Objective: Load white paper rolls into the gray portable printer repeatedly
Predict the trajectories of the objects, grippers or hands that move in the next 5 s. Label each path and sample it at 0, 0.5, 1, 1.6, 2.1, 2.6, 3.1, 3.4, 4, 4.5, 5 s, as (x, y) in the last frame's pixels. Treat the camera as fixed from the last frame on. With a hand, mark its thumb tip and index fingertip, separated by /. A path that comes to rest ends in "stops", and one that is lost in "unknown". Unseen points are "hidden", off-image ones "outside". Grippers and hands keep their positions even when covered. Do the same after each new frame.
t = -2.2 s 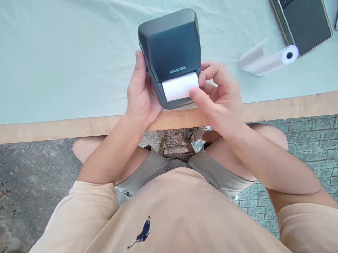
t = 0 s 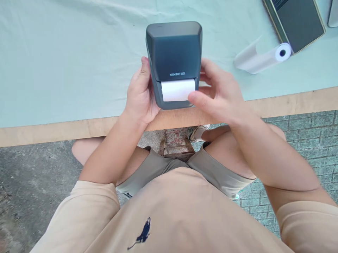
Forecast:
gray portable printer: (175, 65) (178, 67) (187, 70) (185, 66) (184, 65) (175, 62) (176, 59) (178, 60) (184, 61) stops
white paper roll with wide black core: hidden hidden (190, 77) (188, 75) (193, 75) (236, 73) (232, 77) stops
white paper roll with narrow core: (270, 58) (270, 58) (270, 58) (270, 58) (270, 58) (270, 58) (270, 58) (298, 38) (192, 65) (183, 72) (184, 71)
left hand: (148, 53)/(170, 52) (151, 52)/(175, 53) (162, 57)/(183, 65) (162, 57)/(181, 64) (161, 62)/(179, 67) (147, 56)/(172, 56) (149, 52)/(172, 57) (150, 52)/(173, 56) (156, 54)/(179, 58) (154, 53)/(179, 56) (180, 84)/(176, 63)
right hand: (183, 94)/(181, 60) (189, 95)/(187, 79) unknown

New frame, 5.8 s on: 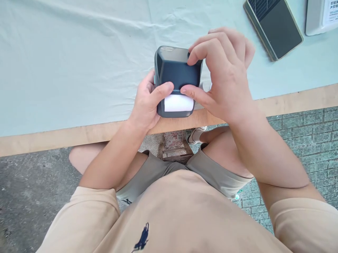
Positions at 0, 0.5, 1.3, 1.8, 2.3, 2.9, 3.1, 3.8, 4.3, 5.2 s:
gray portable printer: (177, 81) (175, 77) (174, 75) (175, 69) (179, 73) (177, 68) (176, 68) (177, 69) (175, 74) (168, 76)
white paper roll with wide black core: (224, 82) (224, 82) (224, 82) (224, 82) (224, 82) (224, 82) (224, 82) (221, 81) (230, 73) (216, 68)
white paper roll with narrow core: hidden hidden hidden (177, 70) (183, 84) (279, 23) (244, 58) (249, 54) stops
left hand: (174, 81)/(174, 74) (152, 67)/(169, 68) (152, 67)/(167, 70) (155, 69)/(169, 70) (164, 74)/(175, 73) (154, 69)/(168, 73) (155, 69)/(168, 74) (156, 68)/(169, 74) (154, 70)/(167, 80) (144, 65)/(147, 75)
right hand: (178, 85)/(186, 69) (189, 88)/(186, 80) (194, 94)/(183, 86) (203, 69)/(190, 44) (188, 83)/(188, 82) (263, 46)/(268, 26) (244, 68)/(254, 45) (214, 90)/(224, 86) (223, 83)/(235, 84) (224, 54)/(229, 68)

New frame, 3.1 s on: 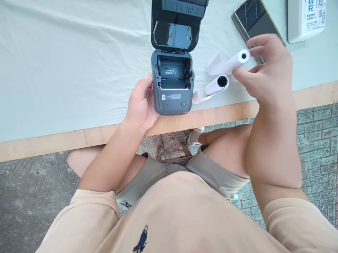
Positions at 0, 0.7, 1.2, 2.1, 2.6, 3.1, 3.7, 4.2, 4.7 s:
gray portable printer: (173, 72) (173, 73) (172, 77) (165, 80) (177, 76) (174, 70) (174, 71) (173, 69) (175, 73)
white paper roll with wide black core: (217, 85) (216, 84) (223, 77) (215, 74) (206, 75) (193, 77) (181, 71) (173, 71) (178, 73)
left hand: (153, 73)/(165, 78) (154, 72)/(166, 78) (152, 75)/(164, 83) (142, 69)/(145, 79) (159, 71)/(171, 76) (161, 70)/(168, 74) (158, 72)/(167, 73) (166, 75)/(171, 75) (171, 82)/(171, 75)
right hand: (236, 71)/(244, 51) (209, 92)/(218, 88) (217, 86)/(228, 86) (216, 59)/(221, 72) unknown

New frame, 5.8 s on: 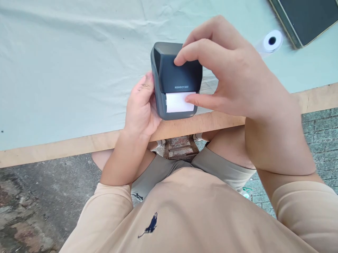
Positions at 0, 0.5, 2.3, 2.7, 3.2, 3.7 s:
gray portable printer: (177, 79) (176, 70) (170, 67) (172, 70) (169, 71) (176, 77)
white paper roll with wide black core: hidden (179, 79) (214, 92) stops
white paper roll with narrow core: (268, 44) hidden (269, 61) (184, 68) (175, 78) (178, 81)
left hand: (151, 66)/(169, 71) (151, 69)/(166, 70) (142, 64)/(161, 64) (150, 67)/(165, 71) (168, 83)/(169, 75) (163, 84)/(172, 78)
right hand: (188, 95)/(176, 69) (190, 68)/(187, 67) (223, 104)/(229, 61) (187, 78)/(169, 61) (176, 91)/(177, 83) (192, 46)/(179, 46)

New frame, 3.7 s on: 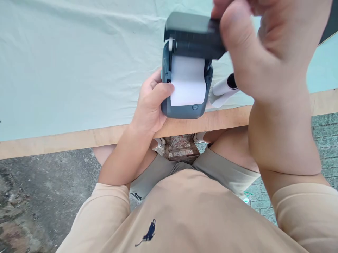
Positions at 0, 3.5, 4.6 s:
gray portable printer: (187, 70) (184, 65) (193, 77)
white paper roll with narrow core: (188, 76) (288, 23) (288, 23)
left hand: (174, 78)/(181, 73) (158, 53)/(176, 65) (183, 72)/(187, 72)

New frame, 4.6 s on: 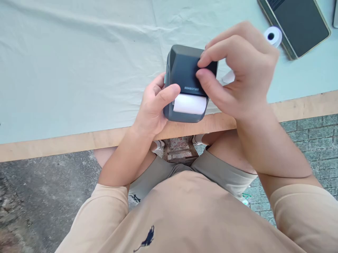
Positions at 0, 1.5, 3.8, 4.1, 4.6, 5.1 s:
gray portable printer: (190, 83) (187, 72) (182, 75) (179, 78) stops
white paper roll with wide black core: hidden (191, 75) (214, 107) stops
white paper roll with narrow core: (270, 39) hidden hidden (188, 65) (193, 54) (186, 62)
left hand: (180, 79)/(184, 78) (160, 64)/(176, 75) (160, 61)/(175, 70) (156, 60)/(172, 78) (156, 60)/(173, 76) (157, 57)/(174, 76)
right hand: (203, 67)/(200, 72) (224, 30)/(224, 50) unknown

